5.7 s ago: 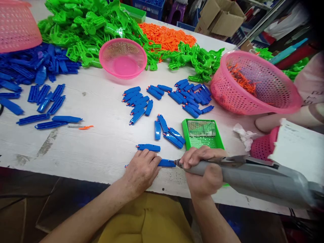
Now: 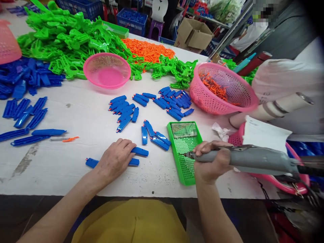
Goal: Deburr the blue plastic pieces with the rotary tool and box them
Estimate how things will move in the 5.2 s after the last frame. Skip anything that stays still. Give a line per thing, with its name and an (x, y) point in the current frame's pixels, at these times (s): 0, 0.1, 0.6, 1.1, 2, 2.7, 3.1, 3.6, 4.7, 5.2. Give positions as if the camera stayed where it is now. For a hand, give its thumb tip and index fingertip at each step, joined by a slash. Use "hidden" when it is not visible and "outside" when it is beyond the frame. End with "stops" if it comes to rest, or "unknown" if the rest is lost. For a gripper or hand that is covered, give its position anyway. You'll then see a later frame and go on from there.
grey rotary tool: (246, 158) (243, 156) (235, 154) (263, 167) (226, 165) (220, 161) (244, 149) (235, 148) (230, 166) (206, 156)
blue plastic piece: (132, 162) (132, 162) (122, 158) (114, 159) stops
blue plastic piece: (139, 151) (142, 152) (157, 158) (157, 159) (160, 164) (160, 163) (159, 159) (159, 160) (158, 161) (155, 161)
left hand: (133, 151)/(136, 148) (136, 152)/(139, 150) (149, 162)/(153, 152) (147, 164)/(153, 154) (153, 165)/(156, 162) (153, 165)/(156, 162) (152, 161)/(156, 157) (150, 164)/(154, 155) (152, 162)/(153, 159) (151, 162)/(152, 160)
right hand: (222, 148)/(215, 146) (220, 147)/(213, 146) (213, 144)/(210, 145) (240, 154)/(226, 151) (200, 157)/(194, 153) (195, 156)/(190, 153) (223, 140)/(216, 140) (213, 140)/(210, 141) (198, 158)/(190, 151) (179, 153)/(176, 148)

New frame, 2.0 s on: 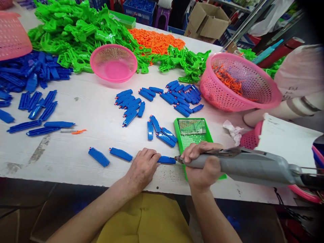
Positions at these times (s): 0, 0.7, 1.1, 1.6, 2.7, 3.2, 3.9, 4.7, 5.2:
grey rotary tool: (242, 166) (235, 161) (263, 149) (252, 148) (248, 168) (219, 156) (240, 160) (262, 152) (257, 153)
blue plastic piece: (166, 160) (165, 160) (164, 156) (164, 156) (163, 157) (160, 156) (159, 161) (119, 150) (119, 150)
blue plastic piece: (150, 131) (150, 131) (150, 131) (150, 131) (150, 131) (150, 131) (150, 131) (149, 139) (163, 150)
left hand: (158, 161)/(161, 158) (158, 161)/(160, 158) (157, 157)/(161, 153) (154, 159)/(159, 151) (157, 158)/(158, 155) (156, 158)/(157, 156) (148, 159)/(149, 160) (143, 137)/(148, 138) (160, 151)/(163, 148)
right hand: (210, 156)/(204, 152) (205, 155)/(200, 151) (238, 138)/(229, 138) (225, 139)/(222, 139) (210, 157)/(200, 149) (187, 150)/(184, 145) (206, 151)/(198, 147) (232, 141)/(229, 142) (231, 141)/(227, 143)

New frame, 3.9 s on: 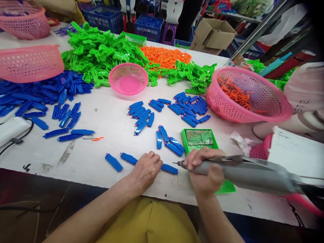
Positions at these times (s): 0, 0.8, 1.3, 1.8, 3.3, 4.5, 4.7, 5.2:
grey rotary tool: (243, 173) (267, 166) (263, 167) (291, 182) (235, 181) (260, 164) (273, 169) (245, 181)
blue plastic piece: (168, 168) (132, 155) stops
blue plastic piece: (159, 140) (158, 147) (171, 158) (170, 167) (174, 168) (173, 167) stops
left hand: (157, 165)/(158, 167) (153, 144)/(157, 145) (168, 158)/(171, 155) (164, 168)/(172, 158) (170, 169)/(171, 165) (165, 167)/(168, 160) (165, 166)/(169, 159) (166, 167)/(167, 164)
right hand: (212, 163)/(206, 158) (238, 154)/(236, 154) (237, 154)/(234, 156) (252, 164)/(245, 161) (202, 169)/(201, 166) (232, 153)/(229, 154) (242, 156)/(237, 154) (213, 171)/(205, 163)

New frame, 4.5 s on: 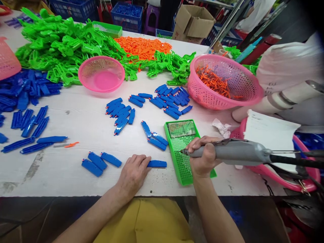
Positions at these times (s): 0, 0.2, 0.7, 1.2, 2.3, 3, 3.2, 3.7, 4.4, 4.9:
grey rotary tool: (230, 152) (241, 156) (211, 174) (191, 165) (239, 154) (226, 149) (225, 150) (259, 169) (231, 169) (217, 162)
blue plastic piece: (156, 164) (157, 162) (156, 163) (154, 163) (141, 163) (143, 163) (135, 164) (122, 159) stops
blue plastic piece: (157, 144) (157, 144) (157, 144) (157, 144) (160, 145) (157, 159) (157, 159) (159, 160) (162, 162) (162, 162)
blue plastic piece: (160, 139) (160, 139) (160, 139) (160, 139) (163, 141) (158, 152) stops
left hand: (149, 165)/(152, 157) (149, 164)/(152, 157) (150, 165)/(151, 162) (150, 165)/(151, 163) (151, 142)/(160, 139) (149, 162)/(153, 150) (139, 163)/(144, 153) (152, 161)/(155, 157) (156, 166)/(155, 160) (156, 165)/(155, 161)
right hand: (206, 143)/(204, 145) (214, 146)/(211, 144) (183, 167)/(177, 158) (167, 160)/(165, 155) (219, 146)/(214, 144) (204, 142)/(202, 141) (201, 143)/(200, 144) (226, 157)/(215, 153) (202, 162)/(195, 156) (191, 157)/(187, 153)

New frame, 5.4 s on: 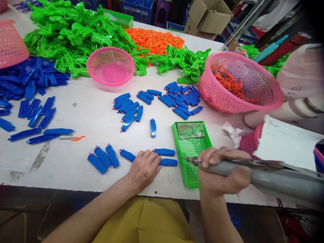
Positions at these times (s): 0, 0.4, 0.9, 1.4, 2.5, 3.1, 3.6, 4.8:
grey rotary tool: (261, 177) (257, 161) (246, 156) (283, 180) (214, 165) (263, 175) (249, 155) (245, 170)
blue plastic piece: (128, 156) (128, 156) (128, 156) (128, 156) (128, 156) (118, 150) stops
blue plastic piece: (168, 162) (167, 161) (167, 161) (166, 162) (164, 163) (151, 162) hidden (129, 155)
left hand: (161, 164)/(160, 161) (160, 163)/(161, 160) (160, 164)/(161, 159) (158, 165)/(160, 158) (160, 165)/(158, 162) (144, 163)/(145, 161) (159, 155)/(160, 151) (157, 159)/(157, 156)
right hand: (236, 165)/(222, 157) (229, 149)/(223, 147) (218, 145)/(216, 146) (248, 160)/(233, 156) (186, 159)/(184, 154) (231, 160)/(219, 155) (222, 145)/(219, 145) (210, 158)/(204, 154)

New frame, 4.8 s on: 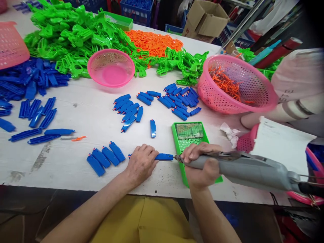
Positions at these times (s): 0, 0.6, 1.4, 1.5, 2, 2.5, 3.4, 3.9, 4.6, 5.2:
grey rotary tool: (242, 168) (219, 162) (251, 160) (250, 160) (247, 158) (239, 169) (206, 159) (223, 161) (256, 159) (247, 157)
blue plastic piece: (131, 156) (131, 156) (131, 156) (131, 156) (131, 156) (131, 156) (131, 156) (122, 151) (128, 151) (128, 151)
blue plastic piece: (164, 157) (163, 157) (165, 157) (166, 157) (166, 158) (163, 158) (158, 157) (154, 163) (156, 167) (156, 167)
blue plastic piece: (153, 128) (153, 128) (153, 128) (153, 128) (153, 128) (153, 128) (153, 128) (153, 128) (160, 139) (161, 152)
left hand: (157, 159)/(157, 156) (157, 159)/(157, 156) (156, 157)/(158, 154) (157, 157)/(158, 154) (156, 158)/(158, 152) (156, 157)/(156, 155) (157, 158)/(155, 156) (148, 159)/(147, 157) (155, 139)/(157, 138) (154, 152)/(157, 148)
right hand: (209, 157)/(204, 153) (190, 150)/(189, 152) (226, 148)/(222, 147) (225, 148)/(221, 147) (223, 147)/(219, 149) (207, 156)/(200, 151) (174, 150)/(175, 148) (195, 153)/(190, 151) (231, 148)/(227, 147) (224, 147)/(222, 146)

